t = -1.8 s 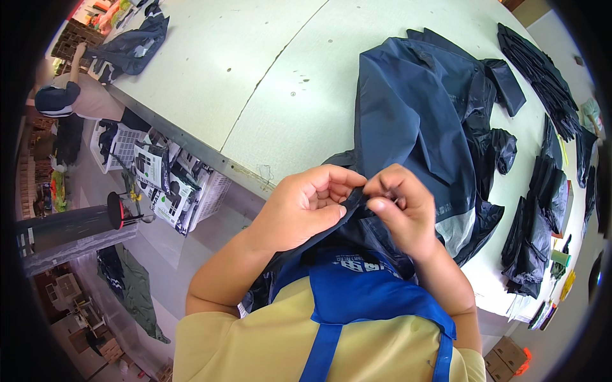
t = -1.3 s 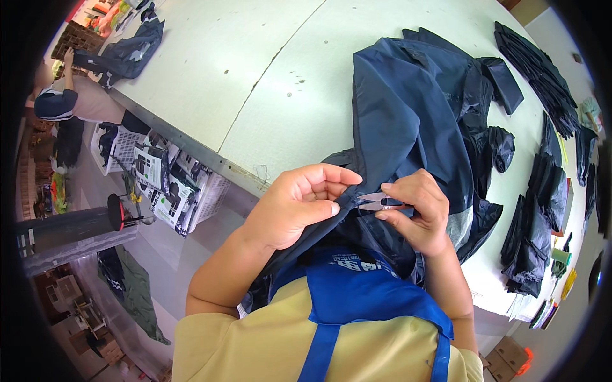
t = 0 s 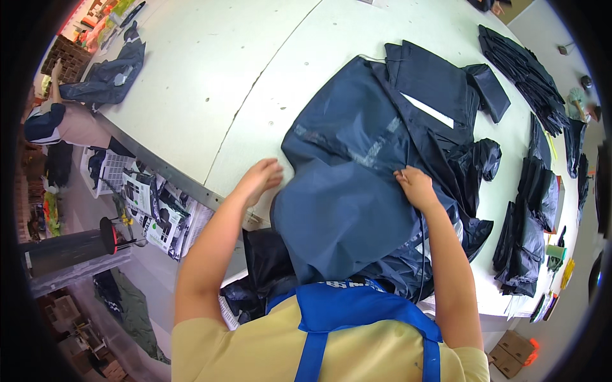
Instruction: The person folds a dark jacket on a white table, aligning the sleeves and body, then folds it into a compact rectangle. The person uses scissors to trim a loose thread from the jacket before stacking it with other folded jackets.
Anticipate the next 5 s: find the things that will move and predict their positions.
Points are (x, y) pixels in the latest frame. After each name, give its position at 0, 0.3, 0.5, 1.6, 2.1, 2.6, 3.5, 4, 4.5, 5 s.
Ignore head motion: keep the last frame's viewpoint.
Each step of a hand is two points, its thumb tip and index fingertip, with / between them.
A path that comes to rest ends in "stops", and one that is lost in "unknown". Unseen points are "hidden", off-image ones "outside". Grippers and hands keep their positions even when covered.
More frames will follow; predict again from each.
dark navy jacket: (368, 181) (372, 183) (375, 185) (368, 198) (369, 193) (373, 195) (390, 230) (388, 235) (391, 233) (406, 235)
thread snips on a black cord: hidden hidden hidden hidden hidden hidden (469, 255) (484, 256) hidden hidden
left hand: (276, 166)/(281, 166) (324, 135)/(326, 116) (343, 152)/(347, 109) (245, 133)/(233, 124) (332, 154)/(311, 138) (379, 167)/(365, 137) (405, 262)/(423, 223) (420, 287)/(430, 258) (399, 241)/(416, 208) (406, 284)/(426, 245)
right hand: (397, 177)/(397, 176) (414, 189)/(412, 187) (423, 194)/(418, 192) (394, 272)/(390, 264) (336, 195)/(331, 181) (440, 185)/(438, 175) (449, 263)/(448, 248) (475, 255)/(469, 240) (455, 246)/(452, 241) (427, 300)/(428, 299)

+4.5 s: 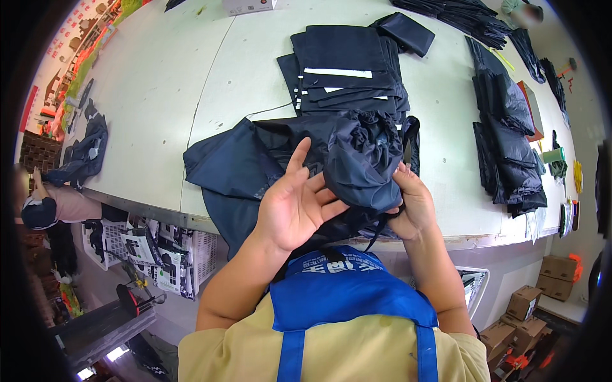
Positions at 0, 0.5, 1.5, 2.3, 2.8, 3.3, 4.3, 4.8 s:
dark navy jacket: (306, 172) (306, 163) (300, 179) (304, 175) (307, 173) (305, 166) (321, 178) (318, 173)
thread snips on a black cord: hidden hidden (413, 207) (382, 219) (399, 209) hidden hidden hidden
left hand: (305, 172)/(319, 141) (316, 203)/(340, 169) (324, 244)/(343, 211) (326, 249)/(347, 210) (328, 246)/(350, 209) (349, 227)/(363, 219) (288, 215)/(280, 181) (240, 181)/(245, 175)
right hand: (392, 167)/(385, 164) (376, 228)/(371, 223) (394, 220)/(398, 190) (386, 234)/(373, 193) (385, 234)/(375, 185) (376, 181)/(383, 180) (499, 95)/(496, 94) (426, 182)/(431, 182)

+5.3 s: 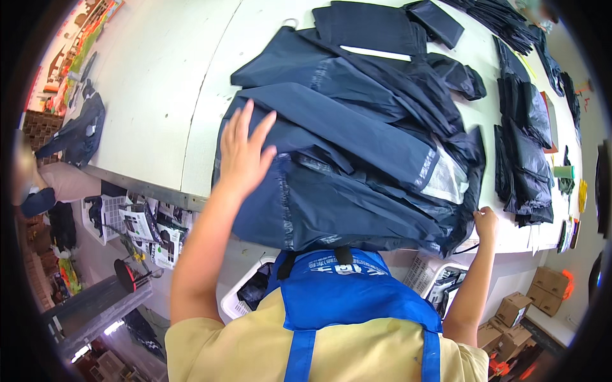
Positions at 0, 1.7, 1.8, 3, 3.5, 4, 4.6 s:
dark navy jacket: (349, 153) (327, 121) (324, 115) (291, 133) (272, 144) (286, 145) (296, 146)
thread snips on a black cord: hidden (371, 136) (370, 136) (237, 181) (221, 211) (233, 217) (242, 215)
left hand: (264, 147)/(264, 112) (351, 139)/(355, 105) (347, 142)/(354, 102) (236, 162)/(231, 147) (242, 204)/(211, 174) (255, 205)/(246, 192) (256, 200)/(246, 187)
right hand: (478, 208)/(484, 208) (383, 180)/(367, 164) (394, 157)/(374, 136) (275, 206)/(283, 159) (264, 207)/(256, 187) (274, 209)/(271, 196) (275, 207)/(278, 195)

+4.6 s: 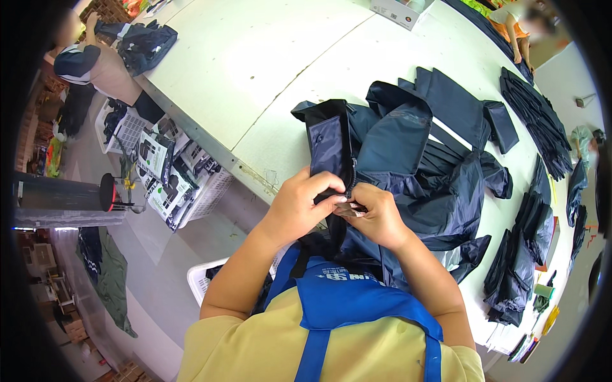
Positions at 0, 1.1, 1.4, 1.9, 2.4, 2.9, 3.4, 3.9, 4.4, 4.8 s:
dark navy jacket: (392, 177) (412, 161) (417, 161) (404, 162) (416, 212) (400, 193) (395, 189) (408, 193) (432, 200) (414, 181)
thread snips on a black cord: (351, 208) (395, 197) (391, 196) (408, 188) (469, 284) (496, 240) stops
left hand: (337, 201)/(338, 187) (368, 196)/(367, 193) (368, 197)/(366, 193) (372, 232)/(367, 226) (326, 135)/(321, 130) (335, 73)/(327, 65) (327, 77)/(323, 77) (340, 94)/(332, 86) (384, 114)/(369, 103) (322, 31)/(317, 32)
right hand: (343, 214)/(353, 206) (390, 207)/(393, 187) (388, 205)/(391, 186) (396, 188)/(409, 174) (470, 293)/(470, 292) (480, 245)/(504, 245) (420, 273)/(446, 258) (408, 296)/(406, 286) (370, 157)/(363, 172) (461, 249)/(458, 255)

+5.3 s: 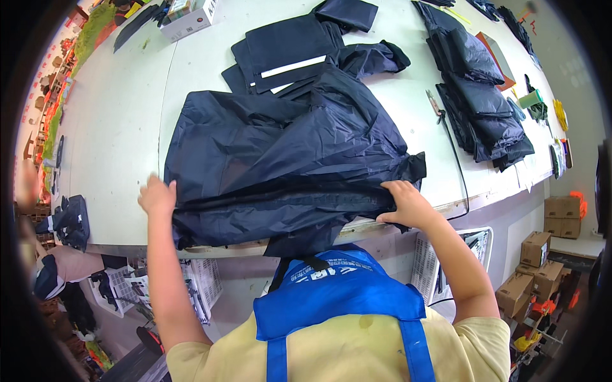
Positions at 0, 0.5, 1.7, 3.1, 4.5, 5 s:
dark navy jacket: (292, 167) (293, 163) (300, 176) (295, 170) outside (291, 116)
left hand: (169, 183)/(154, 179) (321, 187)/(320, 181) (221, 234)/(217, 230) (201, 161)/(185, 159) (54, 105)/(58, 87) (185, 209)/(182, 207)
right hand: (381, 211)/(387, 188) (386, 183)/(387, 180) (300, 207)/(300, 201) (379, 80)/(397, 74) unknown

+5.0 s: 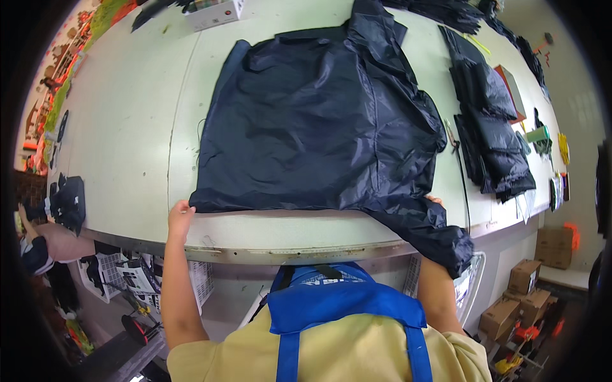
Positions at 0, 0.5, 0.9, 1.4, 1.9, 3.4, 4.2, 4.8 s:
dark navy jacket: (316, 129) (328, 135) (331, 146) (331, 155) (327, 153) (322, 170) (331, 157) (341, 147)
left hand: (194, 209)/(192, 206) (363, 232)/(377, 217) (361, 228)/(362, 224) (323, 235)/(321, 219) (269, 217)/(271, 199) (226, 253)/(231, 250) (238, 92)/(235, 95) (244, 193)/(241, 192)
right hand: (433, 202)/(431, 197) (455, 232)/(436, 226) (422, 174)/(416, 154) (424, 168)/(430, 154) (355, 232)/(349, 206) (404, 242)/(382, 226) (392, 114)/(389, 102) (448, 55)/(443, 57)

